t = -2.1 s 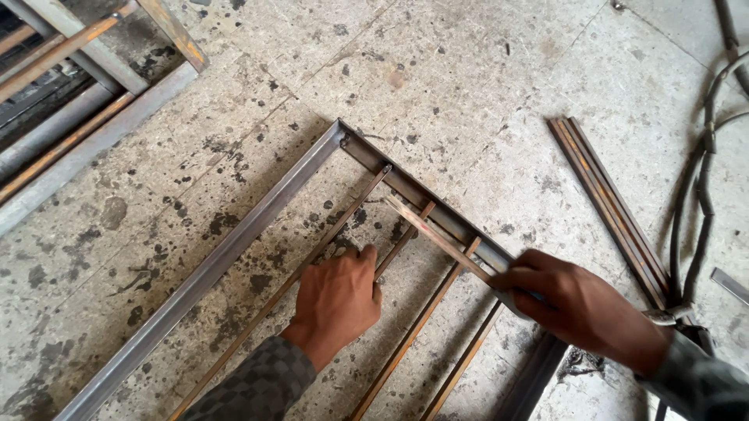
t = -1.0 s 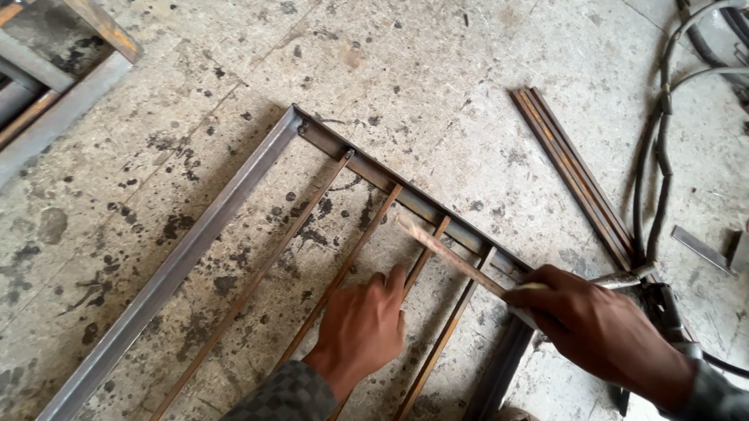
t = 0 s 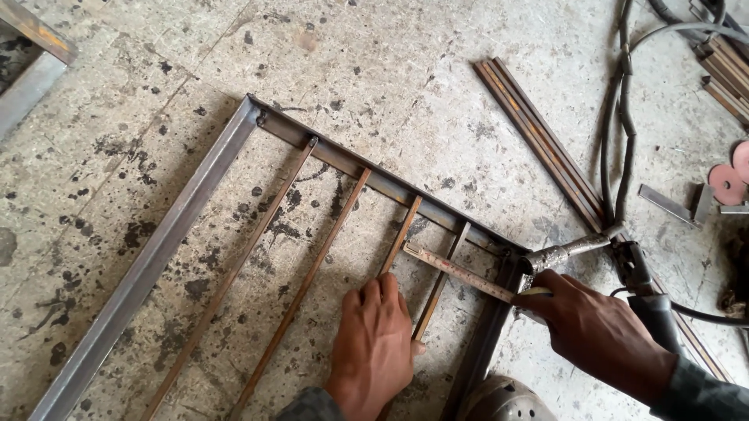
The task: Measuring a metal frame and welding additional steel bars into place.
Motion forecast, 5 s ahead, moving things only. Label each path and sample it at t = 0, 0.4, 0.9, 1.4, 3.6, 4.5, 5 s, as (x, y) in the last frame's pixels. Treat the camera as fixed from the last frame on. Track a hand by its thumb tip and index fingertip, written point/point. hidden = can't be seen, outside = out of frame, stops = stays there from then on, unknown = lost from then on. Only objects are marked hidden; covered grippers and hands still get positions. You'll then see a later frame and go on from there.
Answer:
tape measure: (470, 278) (468, 280) (469, 279) (471, 280) (449, 233) (339, 220) (333, 213)
left hand: (413, 338)/(369, 313) (418, 336)/(387, 313) (409, 336)/(414, 350) (415, 335)/(416, 342) outside (294, 278)/(278, 268) (290, 267)/(282, 270)
right hand: (558, 316)/(512, 295) (559, 314)/(509, 300) (561, 313)/(515, 300) (565, 317)/(513, 301) (517, 278)/(493, 263) (404, 241)/(381, 234) (402, 236)/(379, 235)

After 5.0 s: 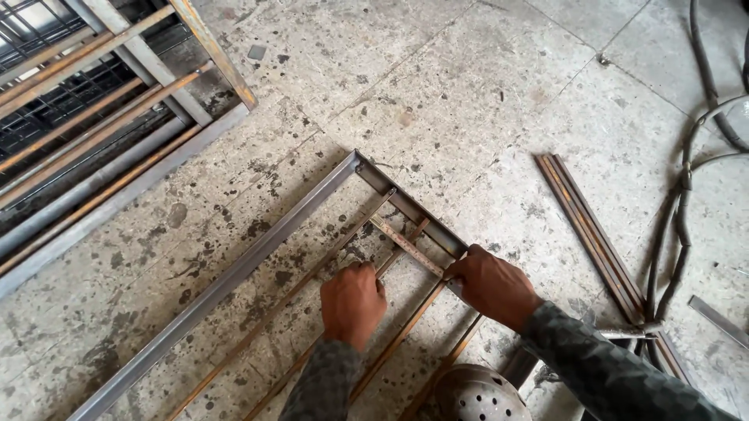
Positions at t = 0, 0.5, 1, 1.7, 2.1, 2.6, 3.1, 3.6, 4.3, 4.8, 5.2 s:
tape measure: (415, 253) (415, 251) (431, 256) (460, 278) (455, 279) (455, 280) (455, 280) (455, 279) (493, 321) stops
left hand: (375, 286)/(370, 286) (375, 284)/(370, 276) (379, 282)/(372, 275) (416, 312)/(408, 300) (417, 314)/(410, 312) (418, 320)/(408, 312) (418, 318)/(408, 313) (416, 316)/(406, 309) (476, 339)/(458, 326) (461, 335)/(460, 339) (461, 332)/(461, 336)
right hand: (467, 282)/(448, 277) (461, 277)/(450, 277) (470, 284)/(455, 284) (512, 317)/(493, 310) (517, 318)/(491, 304) (512, 314)/(491, 307) (510, 315)/(493, 307) (508, 314)/(492, 307) (560, 371)/(533, 350) stops

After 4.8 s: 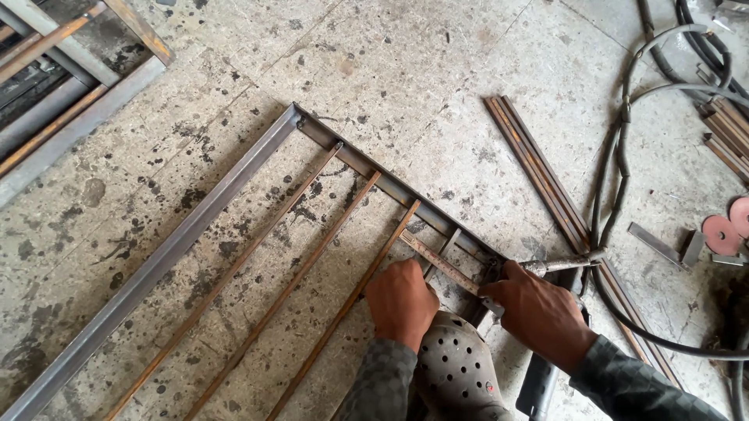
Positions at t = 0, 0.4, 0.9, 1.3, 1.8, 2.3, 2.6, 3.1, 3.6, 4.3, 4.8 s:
tape measure: (447, 270) (449, 268) (446, 261) (445, 261) (445, 260) (445, 261) (445, 261) (446, 261) (464, 270) (441, 229) (442, 239)
left hand: (416, 287)/(414, 292) (416, 284)/(415, 288) (420, 283)/(416, 287) (425, 284)/(416, 284) (426, 285)/(417, 288) (427, 286)/(417, 289) (426, 286)/(416, 284) (425, 288)/(415, 284) (442, 283)/(423, 271) (412, 234)/(408, 238) (405, 216)/(408, 224)
right hand: (519, 308)/(486, 293) (516, 309)/(488, 293) (513, 298)/(485, 281) (509, 298)/(503, 289) (498, 291)/(499, 288) (501, 291)/(503, 291) (504, 291)/(504, 291) (505, 292)/(503, 291) (513, 310)/(498, 296) (494, 261)/(477, 250) (505, 245)/(494, 238)

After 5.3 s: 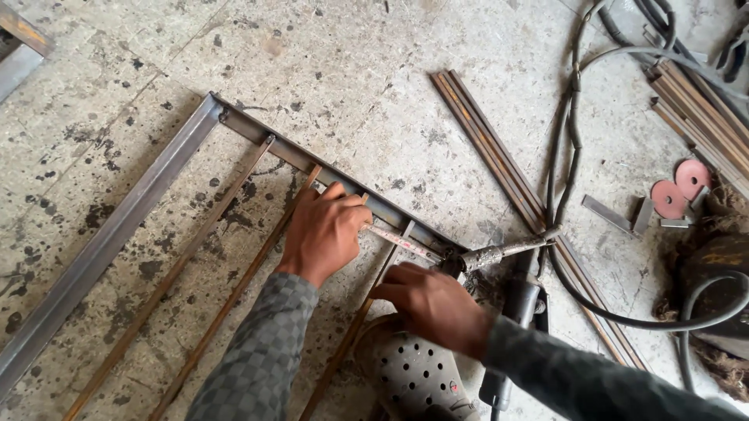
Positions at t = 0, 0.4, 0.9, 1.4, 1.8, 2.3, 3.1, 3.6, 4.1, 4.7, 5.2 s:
tape measure: (394, 239) (395, 240) (398, 241) (399, 242) (400, 242) (399, 243) (399, 251) (399, 255) (395, 252) (441, 291) (433, 276)
left hand: (350, 217)/(355, 227) (349, 216)/(355, 228) (350, 217)/(350, 232) (350, 216)/(351, 232) (352, 216)/(353, 230) (352, 219)/(353, 232) (355, 237)/(360, 241) (367, 213)/(360, 222) (422, 263)/(408, 250) (380, 259)/(387, 268) (372, 243)/(380, 258)
right hand: (391, 309)/(372, 295) (378, 307)/(362, 300) (390, 296)/(373, 296) (386, 297)/(373, 297) (379, 296)/(363, 296) (383, 294)/(373, 298) (396, 311)/(389, 302) (401, 351)/(397, 341) (454, 288)/(440, 255) (508, 316)/(519, 324) (506, 297)/(523, 310)

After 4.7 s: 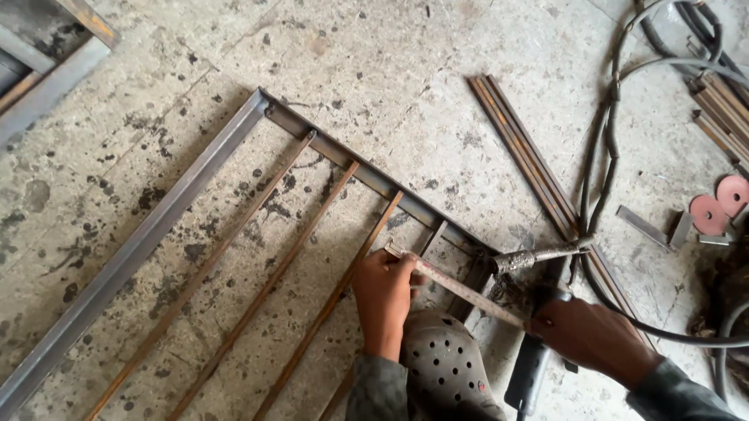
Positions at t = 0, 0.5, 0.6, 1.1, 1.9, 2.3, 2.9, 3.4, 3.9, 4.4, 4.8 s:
tape measure: (468, 294) (461, 278) (461, 279) (460, 278) (459, 280) (460, 279) (438, 255) (418, 242) (411, 243) stops
left hand: (412, 256)/(417, 266) (404, 241)/(410, 256) (405, 242)/(409, 259) (404, 244)/(408, 257) (403, 246)/(408, 258) (402, 246)/(406, 258) (372, 217)/(371, 223) (302, 222)/(293, 222) (306, 222)/(301, 232) (301, 223)/(304, 228) (306, 229)/(302, 220)
right hand: (534, 325)/(544, 334) (533, 305)/(550, 320) (535, 306)/(543, 318) (534, 306)/(544, 313) (529, 312)/(541, 314) (528, 310)/(541, 311) (500, 282)/(522, 300) (484, 270)/(497, 284) (483, 276)/(490, 280) (481, 275)/(487, 267) (475, 268)/(481, 265)

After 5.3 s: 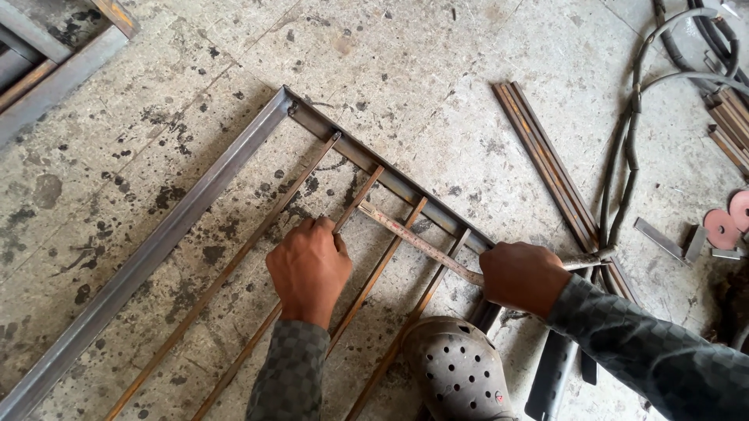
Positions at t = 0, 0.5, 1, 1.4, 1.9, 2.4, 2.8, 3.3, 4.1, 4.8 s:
tape measure: (426, 248) (428, 252) (473, 289) (468, 287) (468, 284) (469, 287) (472, 285) (496, 290) (433, 247) (445, 256)
left hand: (331, 237)/(324, 231) (330, 239)/(323, 233) (364, 247)/(351, 238) (377, 267)/(373, 252) (380, 267)/(374, 251) (381, 271)/(374, 254) (382, 270)/(374, 253) (383, 274)/(377, 259) (333, 238)/(330, 229) (327, 237)/(323, 228)
right hand: (496, 277)/(500, 272) (501, 284)/(506, 286) (541, 327)/(556, 345) (536, 318)/(560, 338) (539, 314)/(563, 333) (545, 315)/(564, 332) (543, 311)/(564, 327) (562, 335)/(560, 332) (500, 272)/(516, 291) (517, 292)/(524, 301)

